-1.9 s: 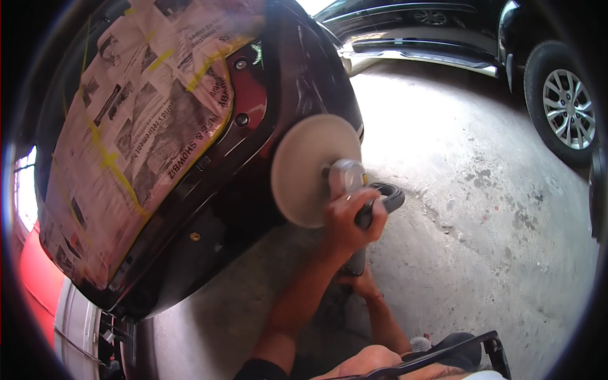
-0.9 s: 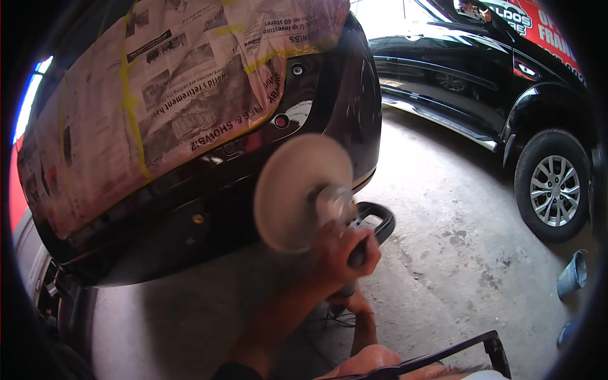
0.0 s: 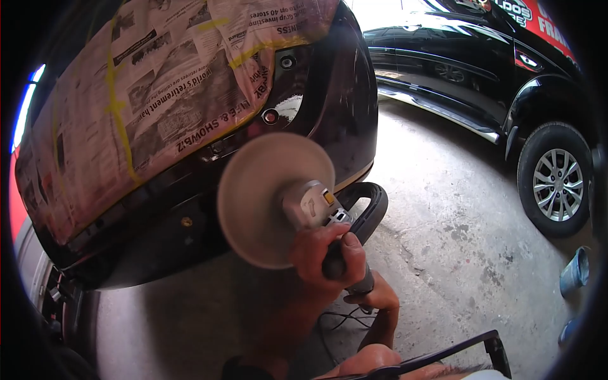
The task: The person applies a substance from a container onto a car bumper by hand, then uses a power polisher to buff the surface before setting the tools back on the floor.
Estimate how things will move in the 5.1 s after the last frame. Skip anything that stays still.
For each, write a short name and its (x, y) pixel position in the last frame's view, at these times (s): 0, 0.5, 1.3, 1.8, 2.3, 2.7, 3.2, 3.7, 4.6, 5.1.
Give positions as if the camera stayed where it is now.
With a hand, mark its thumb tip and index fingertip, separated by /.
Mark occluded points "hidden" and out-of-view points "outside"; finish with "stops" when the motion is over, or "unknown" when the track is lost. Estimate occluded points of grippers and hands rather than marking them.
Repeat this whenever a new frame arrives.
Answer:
power polisher with wool pad: (306, 209) (331, 175) (239, 227) (342, 189) (206, 281) (276, 258) (276, 262) (214, 283) (297, 234) (281, 255)
left hand: (345, 235)/(343, 225) (365, 201)/(365, 194) (236, 278)/(236, 264) (381, 217)/(380, 211) (221, 328)/(219, 320) (296, 300)/(300, 294) (300, 303)/(303, 298) (220, 327)/(218, 318) (309, 279)/(307, 272) (302, 297)/(303, 292)
right hand: (349, 299)/(348, 281) (326, 283)/(329, 272) (275, 315)/(279, 293) (299, 294)/(300, 286) (232, 343)/(232, 323) (245, 328)/(248, 315) (250, 330)/(248, 316) (226, 345)/(226, 333) (280, 307)/(283, 292) (259, 326)/(260, 312)

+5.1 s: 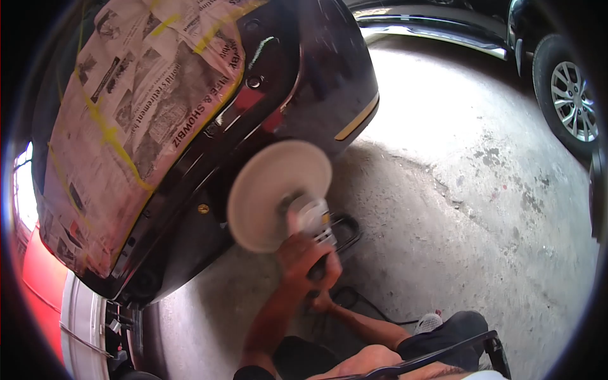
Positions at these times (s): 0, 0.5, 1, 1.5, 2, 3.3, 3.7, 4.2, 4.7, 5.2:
power polisher with wool pad: (304, 215) (295, 229) (351, 185) (390, 143) (331, 196) (327, 209) (277, 265) (312, 232) (338, 205) (286, 258)
left hand: (328, 255)/(328, 250) (327, 261)/(329, 252) (395, 212)/(397, 205) (433, 164)/(427, 163) (379, 228)/(379, 222) (365, 246)/(351, 239) (319, 283)/(307, 290) (356, 251)/(342, 257) (383, 223)/(369, 227) (327, 275)/(315, 281)
right hand: (301, 294)/(300, 279) (286, 308)/(285, 295) (314, 287)/(307, 274) (341, 245)/(335, 237) (305, 292)/(301, 277) (322, 272)/(311, 267) (287, 319)/(279, 313) (291, 318)/(285, 314) (302, 300)/(294, 297) (286, 322)/(280, 312)

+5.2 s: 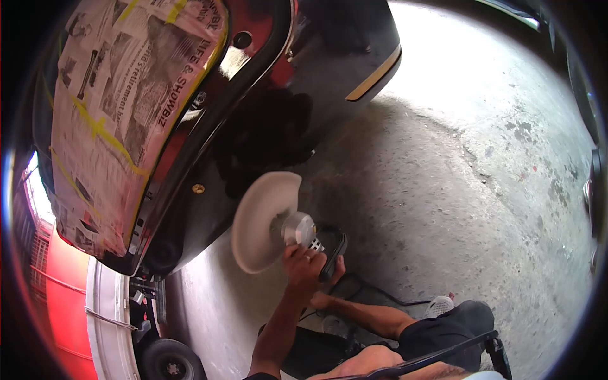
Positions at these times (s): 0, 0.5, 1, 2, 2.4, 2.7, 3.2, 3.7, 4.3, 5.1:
power polisher with wool pad: (295, 231) (289, 215) (294, 208) (308, 200) (256, 239) (236, 250) (237, 261) (191, 163) (123, 212) (157, 162)
left hand: (335, 257)/(321, 265) (306, 273)/(293, 268) (298, 272)/(283, 263) (294, 275)/(282, 267) (252, 294)/(248, 287) (249, 298)/(248, 293) (257, 282)/(258, 283) (106, 139)/(105, 154) (104, 210)/(104, 206) (148, 175)/(159, 171)
right hand: (296, 296)/(290, 284) (323, 261)/(317, 249) (311, 261)/(314, 244) (318, 271)/(317, 259) (295, 283)/(295, 270) (283, 287)/(281, 270) (288, 284)/(284, 256) (271, 377)/(303, 348) (83, 273)/(113, 266) (51, 258)/(108, 245)

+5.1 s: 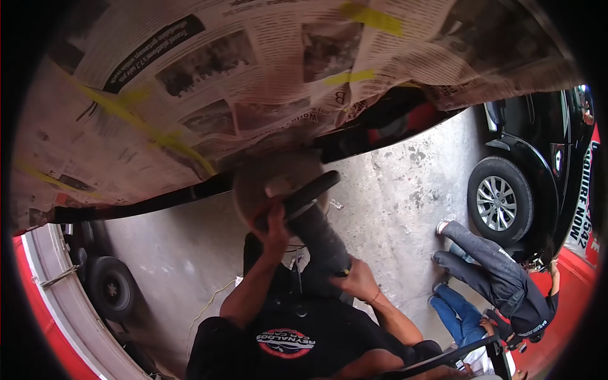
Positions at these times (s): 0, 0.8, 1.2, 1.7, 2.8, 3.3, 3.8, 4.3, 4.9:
power polisher with wool pad: (299, 214) (285, 242) (302, 267) (327, 281) (315, 296) (337, 265) (332, 261) (327, 263) (327, 263)
black power cord: (296, 249) (296, 249) (296, 249) (296, 249) (296, 249) (296, 249) (296, 249) (289, 263) (290, 255)
left hand: (277, 210)/(275, 202) (268, 241)/(271, 233) (280, 252)/(281, 243) (339, 274)/(332, 263) (301, 284)/(308, 282) (277, 229)/(279, 225) (276, 252)/(279, 253) (286, 240)/(287, 241) (311, 236)/(312, 237)
right hand: (331, 278)/(338, 261) (283, 301)/(287, 281) (273, 312)/(279, 297) (282, 317)/(279, 299) (290, 305)/(281, 282) (320, 268)/(330, 272) (318, 259)/(327, 265) (269, 278)/(268, 280) (277, 261)/(286, 265)

